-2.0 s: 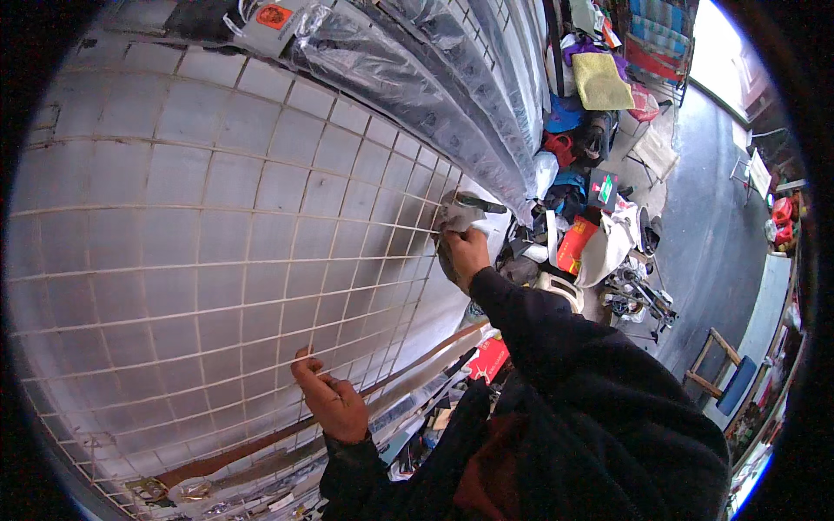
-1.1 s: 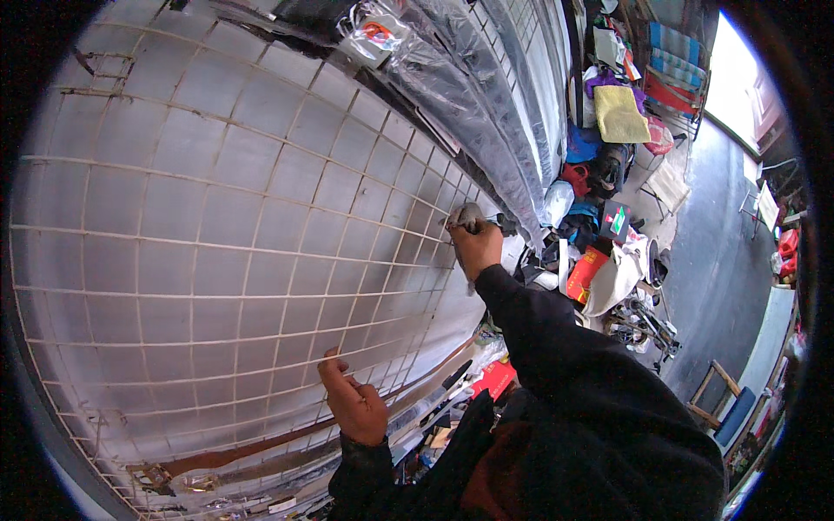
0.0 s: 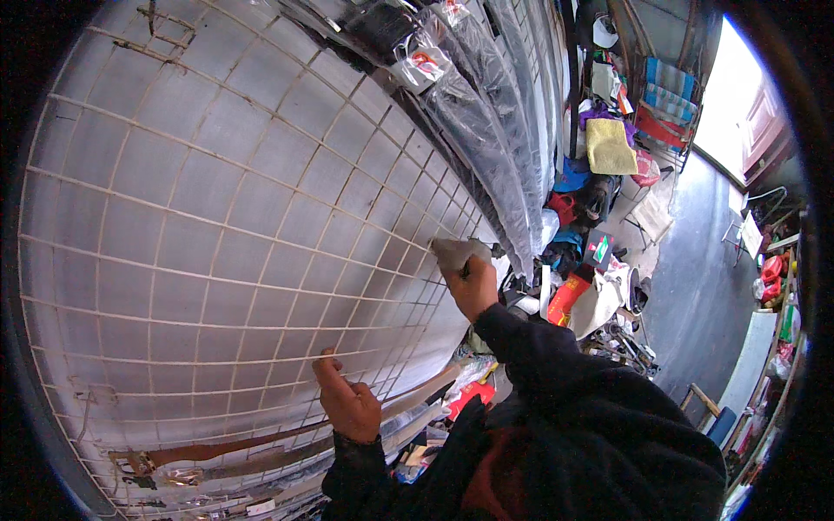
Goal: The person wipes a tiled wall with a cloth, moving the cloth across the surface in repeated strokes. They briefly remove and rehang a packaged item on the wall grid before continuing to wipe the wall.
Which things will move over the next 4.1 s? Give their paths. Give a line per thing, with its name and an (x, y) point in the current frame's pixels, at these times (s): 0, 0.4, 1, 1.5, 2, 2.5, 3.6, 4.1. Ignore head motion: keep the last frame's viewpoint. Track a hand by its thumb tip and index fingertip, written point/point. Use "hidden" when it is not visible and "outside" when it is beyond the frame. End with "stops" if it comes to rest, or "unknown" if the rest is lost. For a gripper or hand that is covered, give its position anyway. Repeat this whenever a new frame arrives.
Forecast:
gray-brown cleaning cloth: (457, 254) (449, 246) (432, 236) (438, 230) (425, 228) (442, 234) (421, 238) (473, 241)
left hand: (352, 387)/(334, 351) (356, 386)/(335, 349) (357, 386)/(338, 348) (359, 383)/(337, 346) (364, 383)/(342, 347) (366, 381)/(343, 346) (370, 374)/(342, 344) (374, 374)/(344, 342)
right hand: (444, 269)/(446, 256) (434, 259)/(433, 248) (415, 236)/(419, 236) (431, 238)/(434, 235) (421, 242)/(411, 231) (450, 241)/(448, 226) (412, 220)/(400, 208) (493, 189)/(466, 189)

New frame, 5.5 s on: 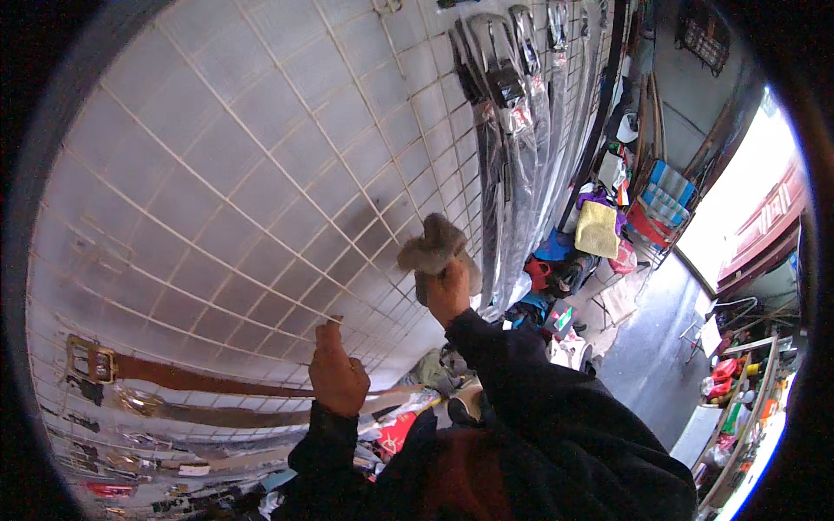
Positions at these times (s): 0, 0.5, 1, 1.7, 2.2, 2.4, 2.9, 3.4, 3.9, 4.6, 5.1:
gray-brown cleaning cloth: (437, 249) (432, 217) (424, 237) (432, 231) (471, 226) (450, 215) (454, 204) (429, 216) (431, 211) (439, 191) (395, 150)
right hand: (426, 268)/(424, 250) (440, 229)/(436, 206) (424, 218)/(417, 201) (430, 219)/(424, 197) (466, 222)/(463, 219) (428, 216)/(431, 205) (442, 216)/(441, 201) (425, 188)/(417, 185) (429, 182)/(421, 176) (416, 201)/(421, 185) (396, 150)/(390, 132)

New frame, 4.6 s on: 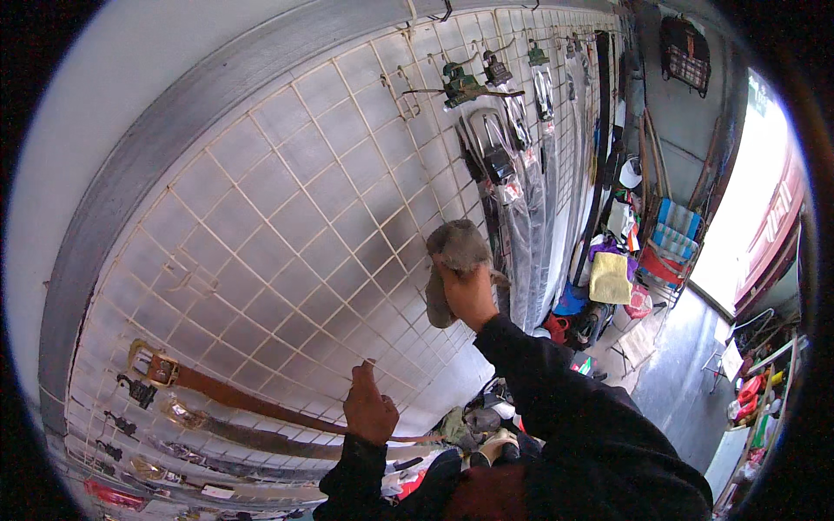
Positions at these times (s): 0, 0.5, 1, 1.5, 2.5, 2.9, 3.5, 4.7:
gray-brown cleaning cloth: (455, 254) (418, 221) (453, 281) (459, 268) (449, 249) (442, 268) (431, 230) (411, 183)
right hand: (436, 263)/(440, 249) (419, 221)/(414, 206) (446, 288)/(446, 272) (447, 285)/(449, 254) (456, 240)/(464, 232) (451, 227)/(436, 228) (434, 196)/(427, 189) (407, 163)/(403, 140)

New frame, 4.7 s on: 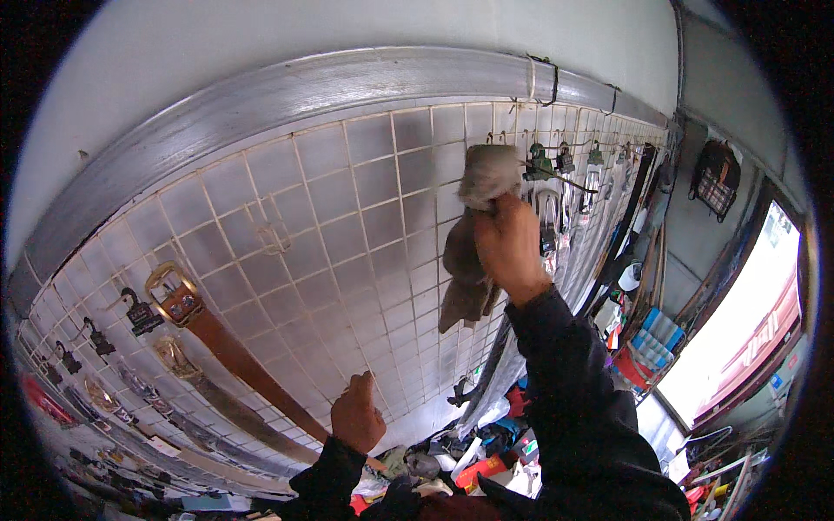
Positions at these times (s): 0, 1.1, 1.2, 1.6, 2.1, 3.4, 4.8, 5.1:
gray-brown cleaning cloth: (473, 228) (477, 264) (481, 266) (462, 158) (461, 283) (454, 278) (484, 295) (485, 213)
left hand: (373, 408)/(369, 377) (372, 408)/(368, 372) (372, 408)/(367, 372) (371, 407)/(368, 376) (365, 408)/(364, 375) (356, 404)/(362, 367) stops
right hand: (478, 210)/(480, 189) (464, 267)/(483, 231) (466, 272)/(488, 232) (431, 193)/(434, 159) (456, 294)/(461, 265) (476, 213)/(488, 184) (462, 283)/(465, 276) (487, 205)/(490, 178)

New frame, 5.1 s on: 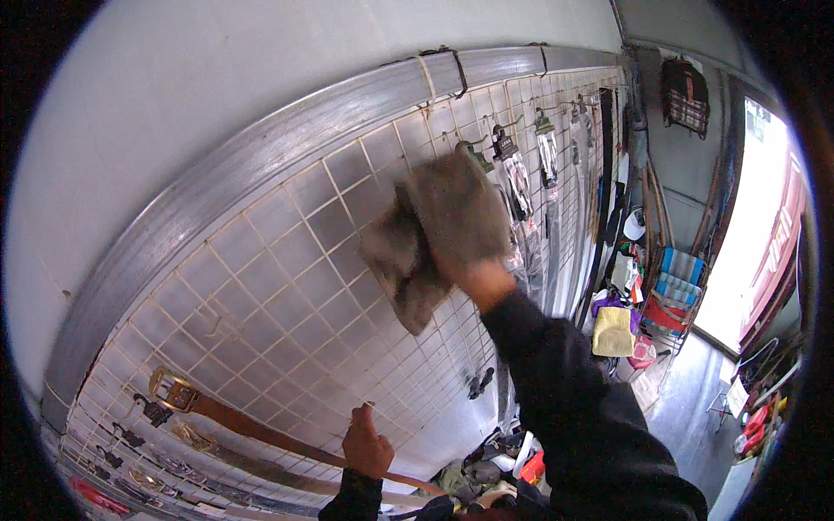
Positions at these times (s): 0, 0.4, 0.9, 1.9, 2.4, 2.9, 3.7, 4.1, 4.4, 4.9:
gray-brown cleaning cloth: (434, 232) (453, 257) (430, 234) (418, 183) (449, 170) (437, 180) (386, 224) (444, 183) (449, 193) (445, 183)
right hand: (432, 223)/(428, 195) (437, 245)/(436, 219) (416, 217)/(414, 195) (403, 147)/(415, 125) (434, 173)/(438, 145) (421, 165)/(413, 136) (388, 174)/(384, 168) (467, 108)/(444, 108) (443, 122)/(431, 121) (432, 136)/(441, 132)

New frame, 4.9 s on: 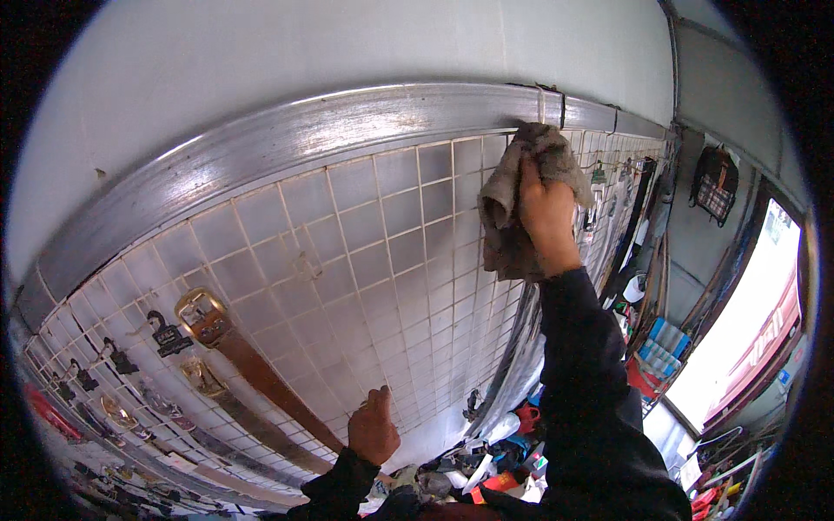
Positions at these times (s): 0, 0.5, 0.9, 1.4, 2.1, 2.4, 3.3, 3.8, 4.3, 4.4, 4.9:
gray-brown cleaning cloth: (521, 198) (478, 185) (429, 209) (454, 210) (381, 230) (453, 221) (472, 375) (470, 267) (496, 309) (491, 247) (490, 314)
left hand: (389, 421)/(386, 390) (392, 422)/(388, 392) (389, 422)/(386, 391) (389, 423)/(386, 392) (385, 426)/(384, 393) (388, 424)/(385, 394) (362, 420)/(367, 387) (360, 422)/(368, 389) (350, 415)/(358, 387) stops
right hand: (527, 155)/(528, 155) (444, 184)/(440, 162) (410, 208)/(398, 169) (443, 182)/(449, 148) (389, 212)/(361, 186) (465, 188)/(461, 160) (465, 373)/(477, 364) (459, 273)/(486, 252) (489, 302)/(486, 286) (469, 254)/(487, 232) (494, 299)/(489, 283)

